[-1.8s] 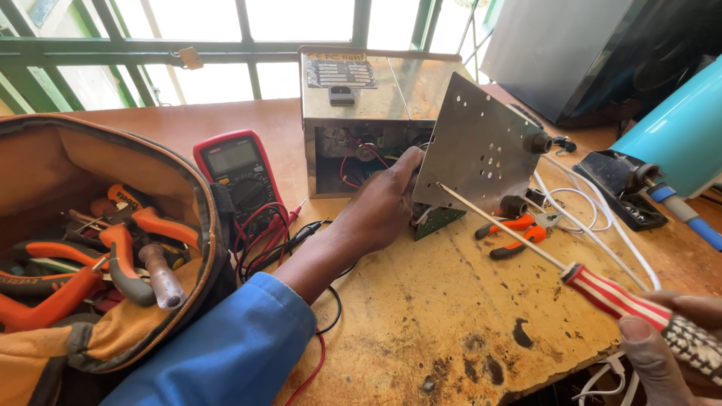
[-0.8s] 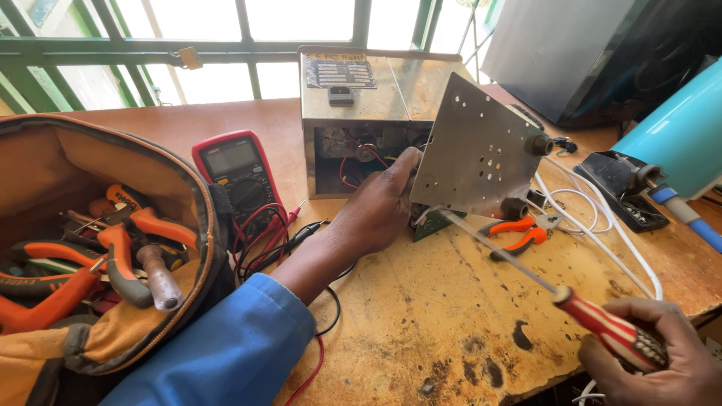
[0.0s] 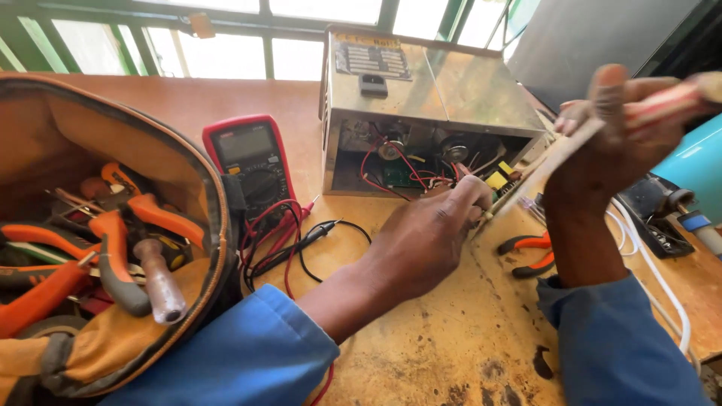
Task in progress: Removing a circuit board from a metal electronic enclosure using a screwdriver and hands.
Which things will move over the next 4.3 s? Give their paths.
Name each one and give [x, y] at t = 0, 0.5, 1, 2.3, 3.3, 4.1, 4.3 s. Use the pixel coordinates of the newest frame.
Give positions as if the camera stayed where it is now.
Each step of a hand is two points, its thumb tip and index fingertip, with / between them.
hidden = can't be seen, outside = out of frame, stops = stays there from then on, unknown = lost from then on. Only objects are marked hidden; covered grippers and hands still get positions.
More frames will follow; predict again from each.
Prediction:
stars-and-stripes screwdriver: [654, 111] hidden hidden [607, 330] [641, 323] [652, 318] [671, 322]
perforated metal cover plate: [536, 175] [556, 187] [525, 157] [540, 157] stops
green circuit board: [496, 189] [503, 201] [488, 179] [476, 203] [473, 211] stops
left hand: [463, 220]/[479, 211] [476, 241]/[492, 222] [464, 202]/[477, 187] [469, 192]/[473, 198] [471, 187]/[468, 190] [472, 193]/[471, 189] [476, 186]/[468, 193]
right hand: [613, 66]/[630, 95] [654, 127]/[618, 158] [696, 118]/[673, 184] [607, 385]/[624, 343] [638, 383]/[687, 368] [705, 359]/[679, 342] [656, 383]/outside

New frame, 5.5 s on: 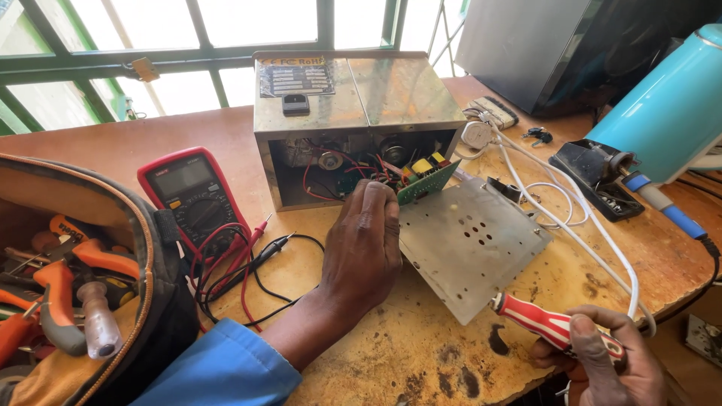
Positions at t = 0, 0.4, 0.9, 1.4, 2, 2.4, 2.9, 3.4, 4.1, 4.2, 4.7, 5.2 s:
stars-and-stripes screwdriver: [504, 304] [507, 293] [520, 292] [526, 321] [528, 335] [537, 338] [529, 341] [508, 344] [385, 280] [380, 288] [380, 284] [374, 282]
perforated metal cover plate: [470, 244] [466, 245] [457, 251] [460, 261] [460, 261] [460, 261] [460, 261] [460, 261] [458, 264] [473, 267] [549, 233] [523, 241]
left hand: [392, 205]/[392, 212] [390, 211]/[391, 214] [391, 212]/[391, 221] [392, 216]/[390, 221] [424, 235]/[423, 240] [530, 389]/[521, 385] [516, 381]/[511, 376] [503, 393]/[486, 391] [371, 315]/[358, 325] [365, 315]/[351, 324] [377, 324]/[371, 324] [371, 320]/[364, 325]
right hand: [579, 316]/[571, 316] [528, 258]/[573, 236] [518, 249]/[555, 238] [529, 272]/[564, 279] [594, 240]/[571, 240] [570, 248]/[562, 240] [626, 207]/[625, 208] [611, 211]/[609, 228] [537, 237]/[548, 218] [556, 227]/[558, 214] [648, 169]/[672, 152] [591, 203]/[594, 249]

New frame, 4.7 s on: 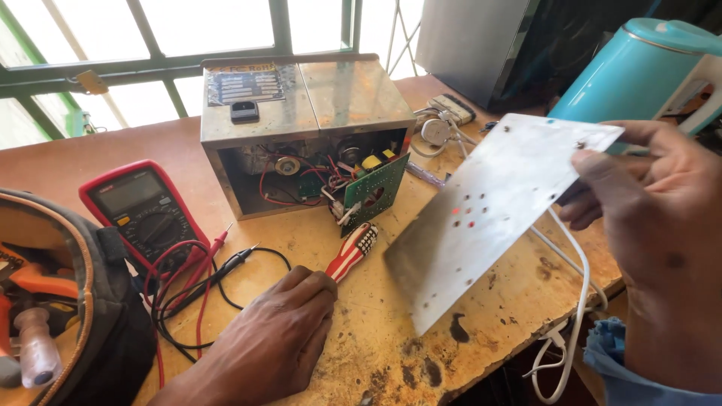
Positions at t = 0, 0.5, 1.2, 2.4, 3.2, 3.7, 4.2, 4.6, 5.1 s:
stars-and-stripes screwdriver: [334, 274] [330, 272] [325, 275] [333, 278] [353, 293] [346, 292] [345, 290] [341, 288] [346, 290]
perforated metal cover plate: [491, 214] [465, 223] [372, 85] [347, 98] stops
green circuit board: [373, 194] [373, 194] [373, 194] [373, 194] [347, 210] [312, 214] stops
left hand: [339, 315]/[336, 316] [335, 312]/[329, 318] [320, 311]/[312, 314] [322, 309]/[334, 291] [334, 334]/[338, 327] [336, 326]/[339, 318] [336, 327]/[341, 315] [339, 315]/[340, 299] [350, 309]/[349, 293]
right hand: [576, 149]/[596, 132] [527, 183]/[533, 226] [456, 80]/[460, 91] [411, 235]/[413, 236] [387, 229]/[389, 240] [385, 218]/[385, 222] [365, 202]/[344, 199] [386, 199]/[378, 197] [571, 178]/[573, 185]

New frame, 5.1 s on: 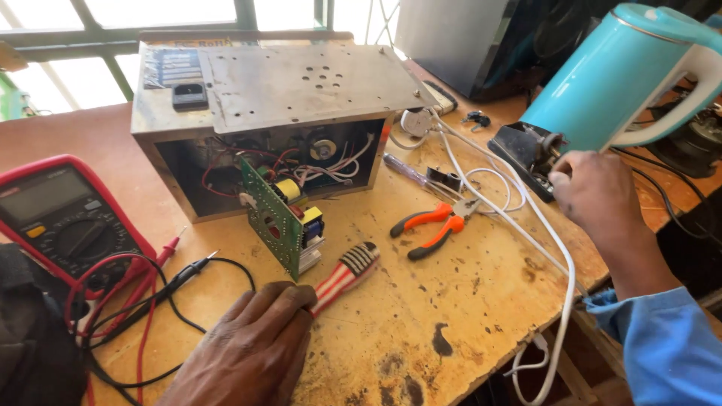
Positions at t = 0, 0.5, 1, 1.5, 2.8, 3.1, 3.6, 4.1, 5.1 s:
stars-and-stripes screwdriver: [315, 302] [320, 309] [324, 340] stops
left hand: [318, 327]/[318, 307] [317, 339]/[308, 349] [281, 313]/[273, 323] [249, 287]/[247, 296] [259, 298]/[225, 273] [255, 294]/[227, 271] [259, 293]/[244, 266] [256, 284]/[260, 255] [265, 296]/[256, 251]
right hand: [555, 172]/[556, 179] [520, 157]/[535, 164] [278, 292]/[306, 286] [298, 291]/[298, 283] [295, 301]/[291, 289] [294, 300]/[293, 288] [283, 300]/[285, 290] [279, 292]/[285, 287] [281, 289]/[283, 291]

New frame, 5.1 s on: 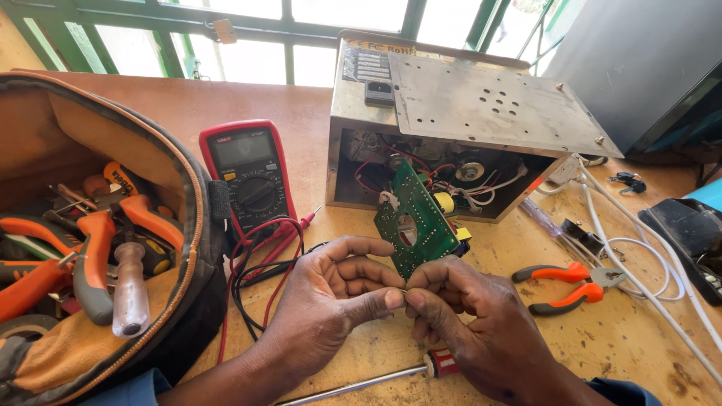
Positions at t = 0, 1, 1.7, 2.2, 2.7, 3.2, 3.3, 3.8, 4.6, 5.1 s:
small metal screw: [404, 292] [404, 292] [402, 294] [405, 297] [408, 309] [411, 310] [410, 309] [413, 290] stops
left hand: [402, 299]/[392, 252] [401, 294]/[388, 250] [402, 291]/[388, 251] [400, 286]/[398, 264] [403, 308]/[398, 276] [407, 307]/[409, 292] [407, 306]/[408, 292] [408, 301]/[411, 286] [401, 282]/[408, 276] [407, 288]/[410, 278]
right hand: [412, 298]/[410, 299] [407, 310]/[410, 302] [406, 310]/[406, 302] [411, 309]/[412, 307] [413, 319]/[409, 310] [416, 313]/[413, 310] [415, 313]/[414, 308] [416, 303]/[418, 298] [412, 310]/[416, 296] [415, 302]/[417, 294]

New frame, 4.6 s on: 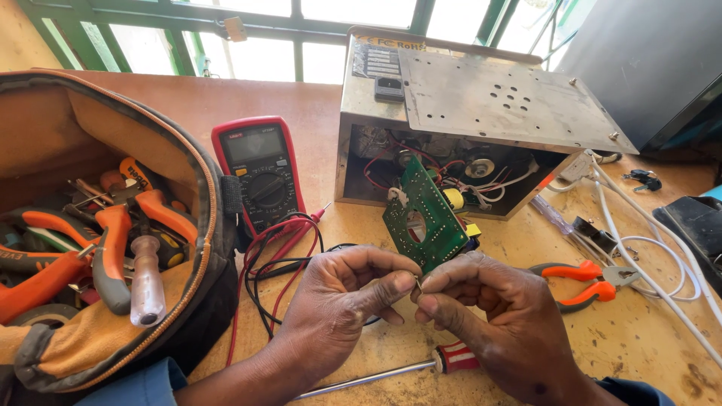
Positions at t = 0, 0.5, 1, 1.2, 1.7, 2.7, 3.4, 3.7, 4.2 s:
left hand: [411, 280]/[418, 273] [417, 286]/[420, 276] [422, 293]/[421, 283] [416, 282]/[425, 277] [418, 291]/[421, 281] [430, 287]/[424, 280] stops
right hand: [423, 308]/[426, 294] [425, 299]/[427, 292] [429, 299]/[434, 294] [431, 298]/[435, 288] [429, 297]/[432, 294] [435, 293]/[433, 297] [436, 292]/[438, 283] [437, 285]/[434, 283] [434, 290]/[438, 274]

